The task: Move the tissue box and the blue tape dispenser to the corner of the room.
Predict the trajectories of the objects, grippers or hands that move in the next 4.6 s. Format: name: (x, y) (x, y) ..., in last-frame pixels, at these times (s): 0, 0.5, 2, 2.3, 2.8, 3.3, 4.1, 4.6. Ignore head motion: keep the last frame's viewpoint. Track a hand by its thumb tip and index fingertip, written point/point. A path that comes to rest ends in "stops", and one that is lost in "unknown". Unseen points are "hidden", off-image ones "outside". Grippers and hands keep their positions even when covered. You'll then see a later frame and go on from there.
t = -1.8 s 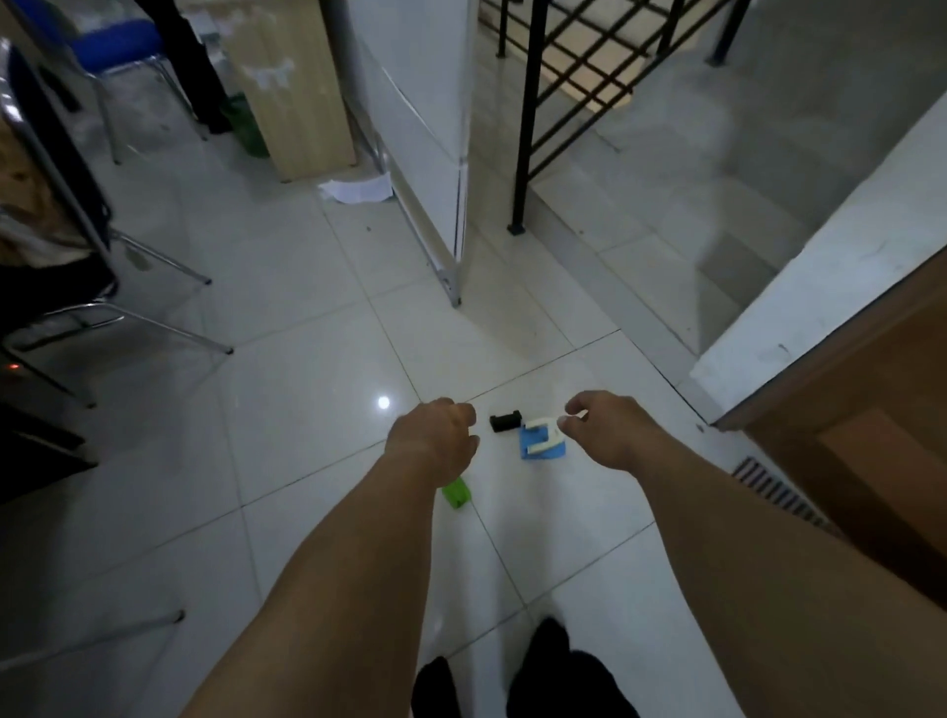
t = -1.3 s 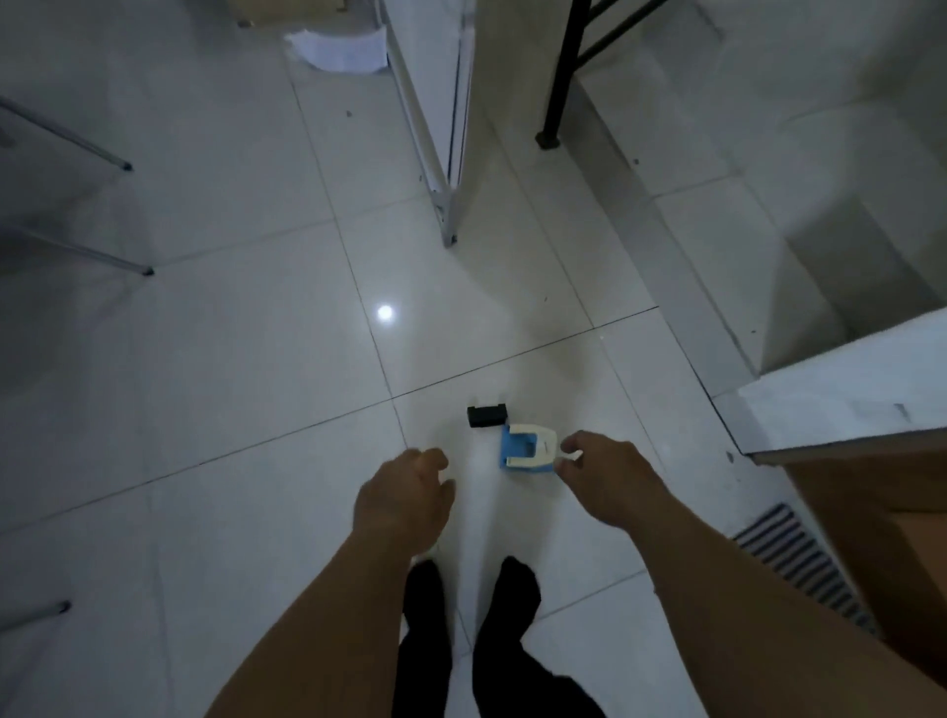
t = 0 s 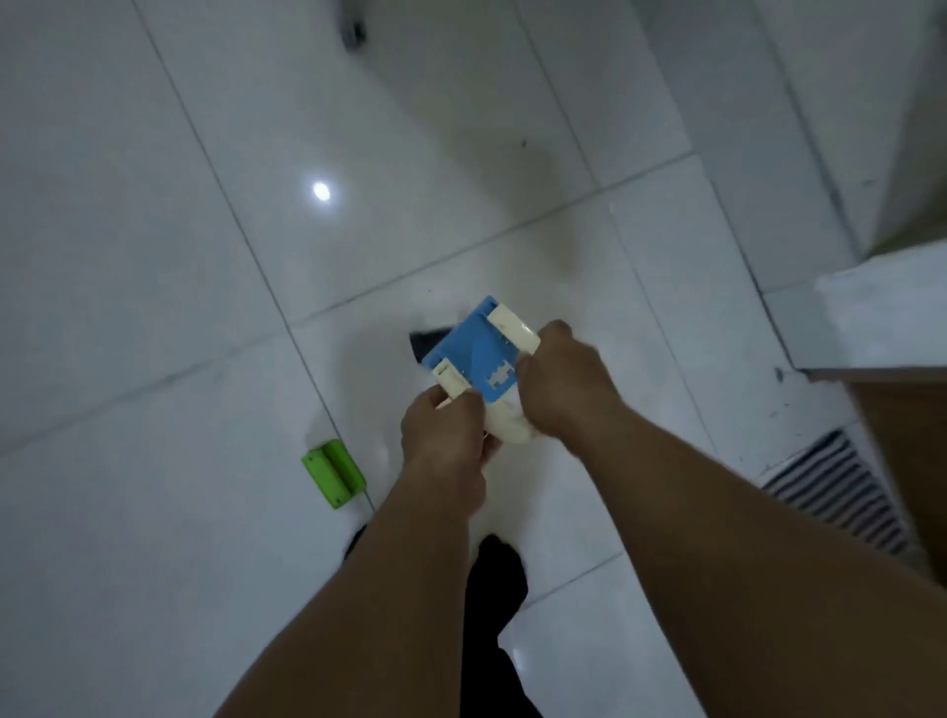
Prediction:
blue and cream tape dispenser (hole-punch shape): (485, 366) hidden hidden hidden hidden outside outside outside

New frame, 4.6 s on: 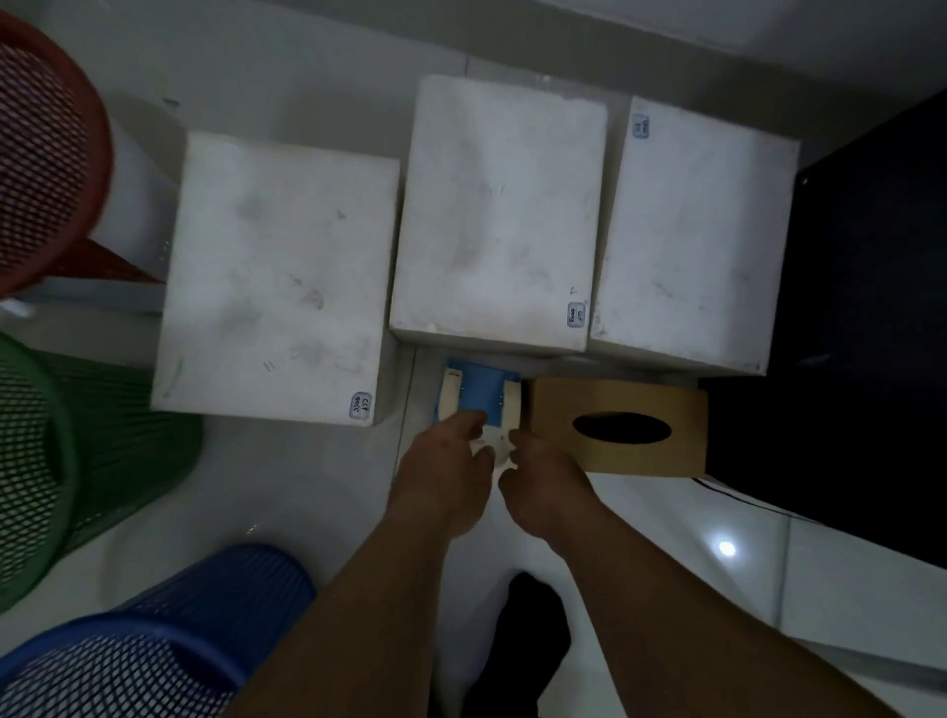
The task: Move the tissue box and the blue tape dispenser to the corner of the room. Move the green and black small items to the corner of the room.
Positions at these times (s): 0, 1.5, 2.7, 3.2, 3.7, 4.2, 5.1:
blue and cream tape dispenser (hole-punch shape): (481, 407) (463, 418) stops

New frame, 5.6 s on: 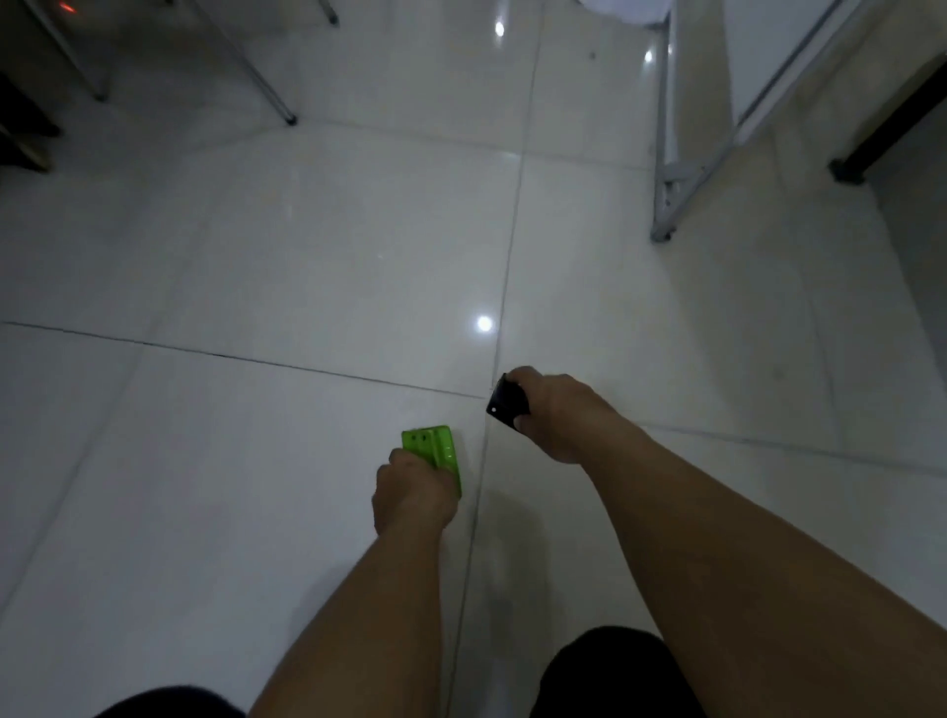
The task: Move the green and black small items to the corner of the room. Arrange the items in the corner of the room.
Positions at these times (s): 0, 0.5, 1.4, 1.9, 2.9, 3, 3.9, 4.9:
small green plastic item: (434, 456) outside hidden hidden hidden outside outside hidden
small black plastic item: (509, 403) outside hidden hidden outside outside outside hidden
left hand: (439, 466)/(408, 466) outside unknown
right hand: (520, 414)/(512, 379) outside unknown

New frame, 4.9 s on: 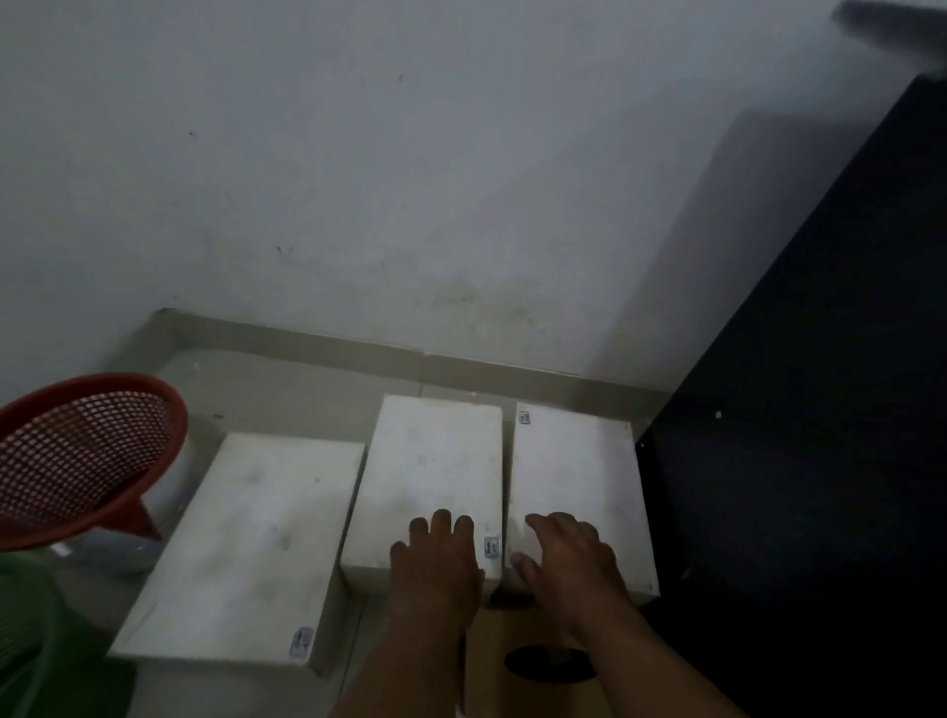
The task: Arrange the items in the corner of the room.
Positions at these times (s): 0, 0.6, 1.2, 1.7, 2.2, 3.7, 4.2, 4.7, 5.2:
white box: (244, 545) (244, 545) (244, 545) (244, 545) (244, 545) (244, 545) (282, 535) (280, 515) (333, 448)
white box: (429, 486) (429, 486) (429, 486) (429, 486) (431, 487) (459, 408) (464, 419) stops
white box: (577, 491) (577, 491) (577, 487) (579, 429) (580, 431) stops
left hand: (480, 563)/(464, 510) (449, 591)/(471, 510) (538, 555)/(550, 498) (543, 481)/(555, 445) (488, 508)/(491, 463) (406, 472)/(419, 443) (252, 548)/(201, 513) (261, 568)/(192, 499) (325, 560)/(231, 432)
right hand: (514, 546)/(527, 507) (524, 595)/(532, 523) (574, 579)/(575, 509) (586, 505)/(579, 449) (551, 489)/(555, 448) (464, 472)/(455, 437) (259, 671)/(296, 564) (280, 651)/(290, 564) (371, 630)/(370, 519)

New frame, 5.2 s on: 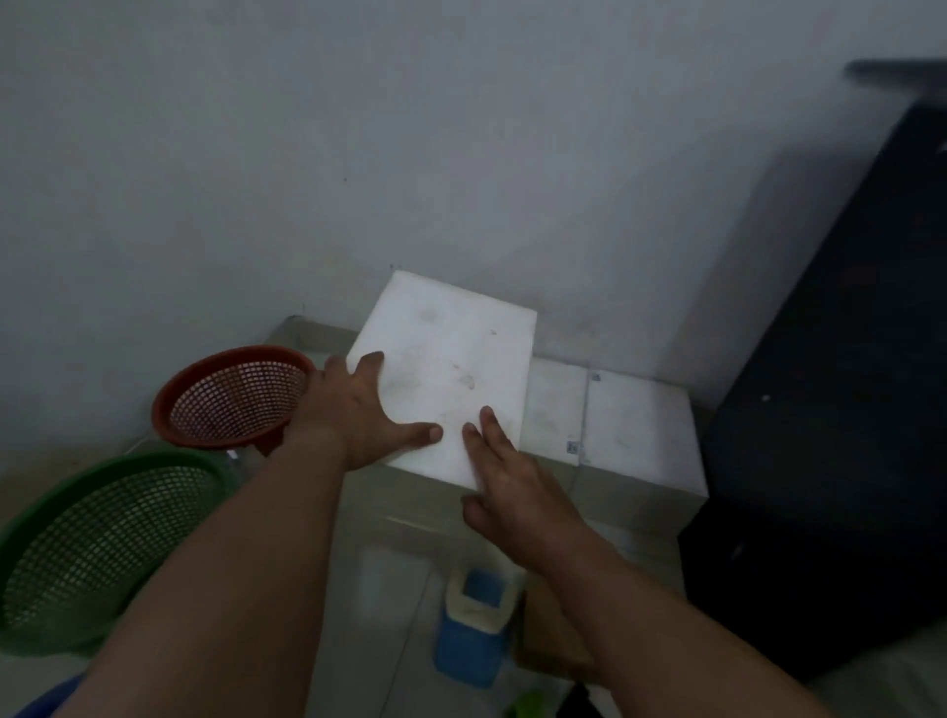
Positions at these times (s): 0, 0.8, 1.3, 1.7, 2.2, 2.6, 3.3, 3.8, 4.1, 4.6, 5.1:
blue and cream tape dispenser (hole-punch shape): (478, 623) (478, 623) (478, 623) (478, 623) (478, 623) (478, 623) (478, 623) (478, 623) (478, 623) (478, 618) (500, 571)
brown tissue box: (550, 637) (550, 637) (550, 637) (550, 637) (550, 637) (615, 598) (634, 537) (627, 524) (632, 532) stops
white box: (441, 378) (662, 439) (668, 405) (664, 375) (664, 386) stops
left hand: (442, 428)/(377, 353) (639, 507)/(634, 433) (643, 455)/(634, 425) (637, 416)/(634, 388) (604, 467)/(601, 415) (548, 658)/(574, 581) (582, 539)/(591, 518) (580, 555)/(592, 499) (524, 583)/(525, 535) (471, 632)/(481, 594) (498, 562)/(500, 542)
right hand: (465, 500)/(469, 419) (718, 524)/(704, 468) (683, 472)/(687, 439) (669, 428)/(681, 403) (647, 480)/(653, 461) (614, 659)/(605, 603) (658, 582)/(643, 550) (638, 571)/(635, 524) (567, 584)/(572, 557) (475, 629)/(487, 601) (503, 570)/(513, 543)

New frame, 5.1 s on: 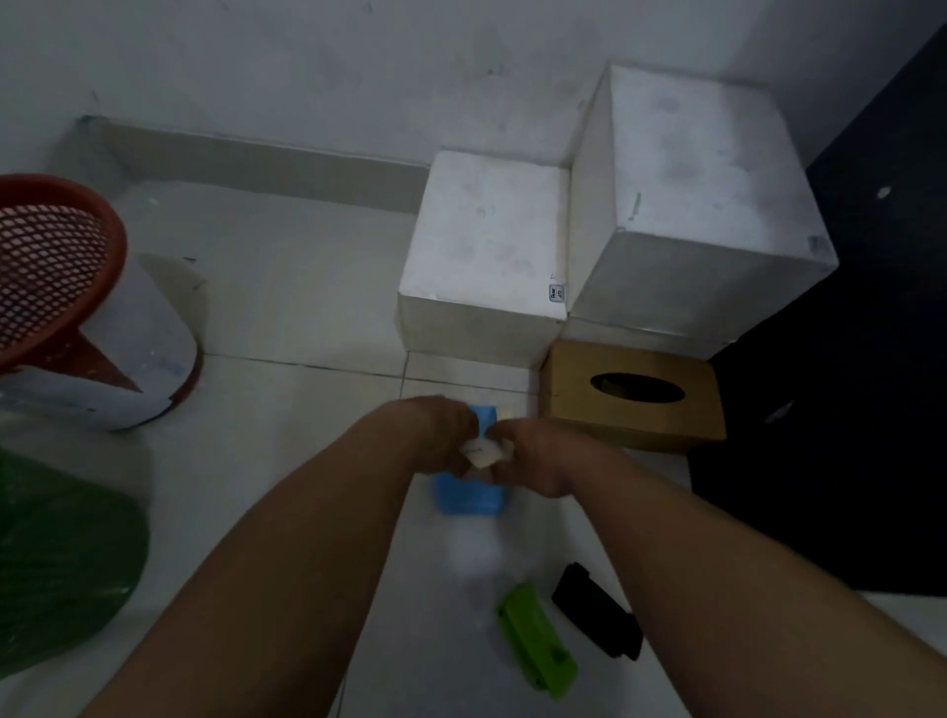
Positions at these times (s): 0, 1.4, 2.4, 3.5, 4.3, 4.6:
blue and cream tape dispenser (hole-punch shape): (473, 459) (495, 404) stops
small green plastic item: (536, 640) (557, 665) (622, 468) hidden (588, 664) (588, 664)
small black plastic item: (598, 611) (598, 610) (663, 471) hidden hidden outside
left hand: (472, 471)/(471, 436) (547, 656)/(556, 621) (602, 467)/(594, 455) (418, 442)/(408, 436) outside outside
right hand: (480, 477)/(487, 433) (590, 623)/(597, 588) (678, 487)/(664, 462) (472, 480)/(471, 447) outside outside

